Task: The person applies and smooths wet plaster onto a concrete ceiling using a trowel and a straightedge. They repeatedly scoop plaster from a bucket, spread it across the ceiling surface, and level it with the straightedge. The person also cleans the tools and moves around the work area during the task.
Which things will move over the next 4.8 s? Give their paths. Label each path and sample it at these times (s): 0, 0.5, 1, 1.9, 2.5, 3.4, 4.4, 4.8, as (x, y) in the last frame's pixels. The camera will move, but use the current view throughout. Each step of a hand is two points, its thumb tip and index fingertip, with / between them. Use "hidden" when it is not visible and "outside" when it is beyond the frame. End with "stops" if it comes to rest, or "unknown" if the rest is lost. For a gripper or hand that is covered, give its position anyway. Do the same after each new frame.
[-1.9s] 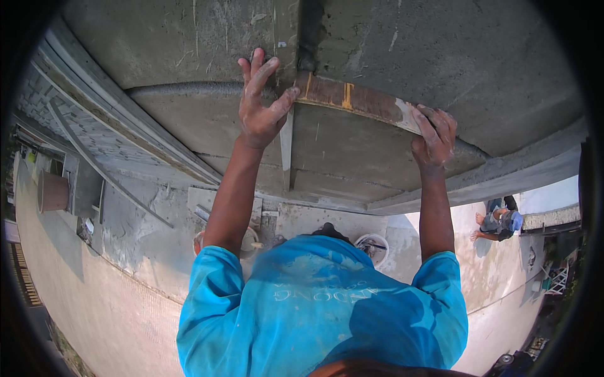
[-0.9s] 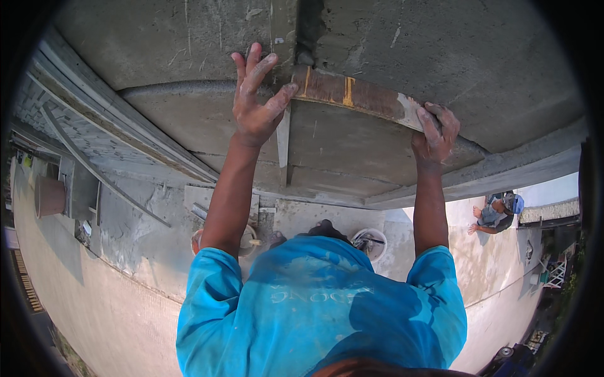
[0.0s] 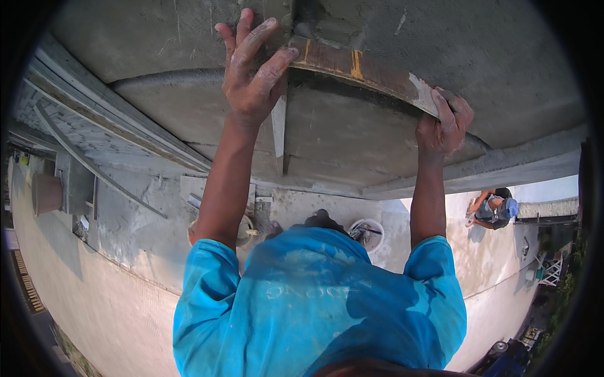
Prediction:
notched wooden straightedge board: (375, 74) (383, 64) (402, 28) outside hidden hidden hidden hidden
left hand: (292, 58)/(296, 58) (292, 48)/(298, 42) (295, 0)/outside unknown
right hand: (431, 107)/(431, 92) (443, 105)/(446, 82) (464, 80)/(474, 61) (515, 42)/(523, 23) unknown

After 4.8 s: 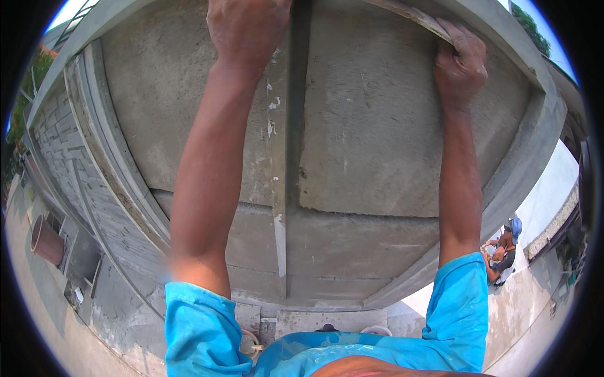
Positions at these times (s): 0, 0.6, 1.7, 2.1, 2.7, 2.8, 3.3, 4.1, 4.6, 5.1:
notched wooden straightedge board: (396, 7) (365, 64) (232, 315) (226, 362) outside (236, 373) (245, 363) (243, 361) stops
left hand: outside (249, 73)/(233, 65) (244, 320)/(238, 306) (239, 369)/(236, 360) outside outside/(242, 376) (247, 364)/(250, 365) (244, 364)/(247, 363) stops
right hand: (446, 36)/(440, 21) (438, 93)/(441, 79) (292, 327)/(279, 321) (294, 348)/(293, 346) (263, 350)/(268, 341) (258, 348)/(261, 339) (263, 354)/(267, 350) (258, 352)/(263, 348) (264, 354)/(268, 349) (265, 359)/(264, 353)

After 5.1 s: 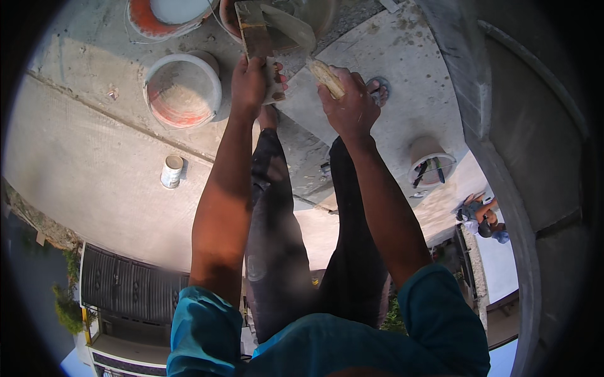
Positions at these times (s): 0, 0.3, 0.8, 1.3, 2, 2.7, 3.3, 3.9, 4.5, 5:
notched wooden straightedge board: (259, 47) (245, 48) (258, 59) (265, 63) (266, 59) (280, 57) (245, 45) (244, 52) (226, 48) (262, 58)
wooden-handled metal trowel: (302, 45) (317, 45) (303, 32) (290, 32) (296, 38) (300, 47) (321, 42) (324, 51) (315, 39) (298, 28)
left hand: (260, 58)/(268, 55) (251, 59)/(259, 53) (263, 79)/(263, 81) (266, 79)/(258, 80) (273, 77)/(265, 80) (279, 91)/(271, 84) (246, 68)/(242, 68) (241, 76)/(238, 77) (222, 71)/(221, 73) (260, 69)/(267, 67)
right hand: (321, 87)/(332, 71) (324, 84)/(340, 70) (309, 62)/(316, 64) (305, 68)/(303, 70) (306, 71)/(307, 71) (302, 75)/(311, 56) (329, 85)/(331, 77) (341, 102)/(345, 94) (340, 82)/(342, 61) (306, 76)/(314, 68)

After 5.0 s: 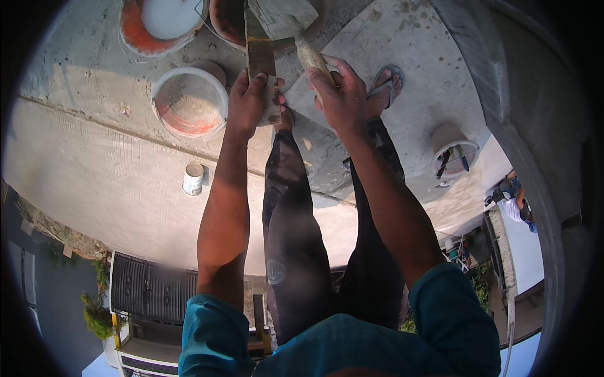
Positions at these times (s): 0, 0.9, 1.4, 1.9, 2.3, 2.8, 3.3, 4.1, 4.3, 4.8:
notched wooden straightedge board: (261, 60) (260, 60) (238, 67) (238, 65) (169, 65) (172, 35) (166, 41) (162, 49) (160, 53) (157, 50)
wooden-handled metal trowel: (291, 25) (290, 22) (292, 23) (294, 18) (199, 1) stops
paintbrush with orange-tipped handle: hidden hidden hidden hidden outside (174, 3) (166, 5) (174, 1) (144, 24) outside
left hand: (261, 73)/(268, 69) (259, 75)/(266, 75) (238, 90)/(237, 88) (233, 104)/(215, 73) (180, 77)/(189, 74) (173, 43)/(184, 43) (164, 54)/(176, 50) (161, 66)/(169, 61) stops
right hand: (309, 74)/(316, 64) (306, 62)/(318, 49) (331, 76)/(338, 52) (322, 47)/(332, 39) outside outside outside outside (178, 3)/outside outside

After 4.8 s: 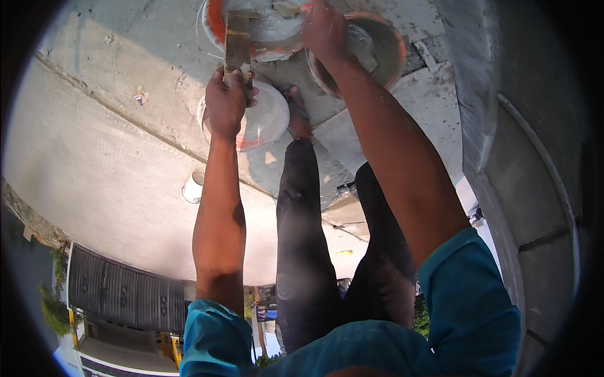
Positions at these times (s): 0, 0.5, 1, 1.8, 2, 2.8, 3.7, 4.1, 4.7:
notched wooden straightedge board: (238, 52) (233, 64) (223, 65) (230, 49) (243, 52) (226, 69) (225, 76) (412, 172) (519, 277)
paintbrush with orange-tipped handle: (291, 9) (264, 8) (267, 22) (295, 5) (278, 9) (297, 0) (306, 6) stops
left hand: (236, 71)/(241, 69) (228, 85)/(224, 75) (215, 89)/(225, 67) (230, 72)/(229, 65) (241, 72)/(246, 68) (219, 93)/(227, 88) (243, 110)/(249, 80) (401, 192)/(397, 176) (522, 283)/(533, 287)
right hand: (308, 11)/outside (296, 4)/outside (302, 10)/outside (336, 8)/(342, 9) (325, 15)/(330, 15) (332, 11)/(340, 13) (294, 104)/(300, 91) (429, 209)/(422, 195) (510, 276)/(514, 267)

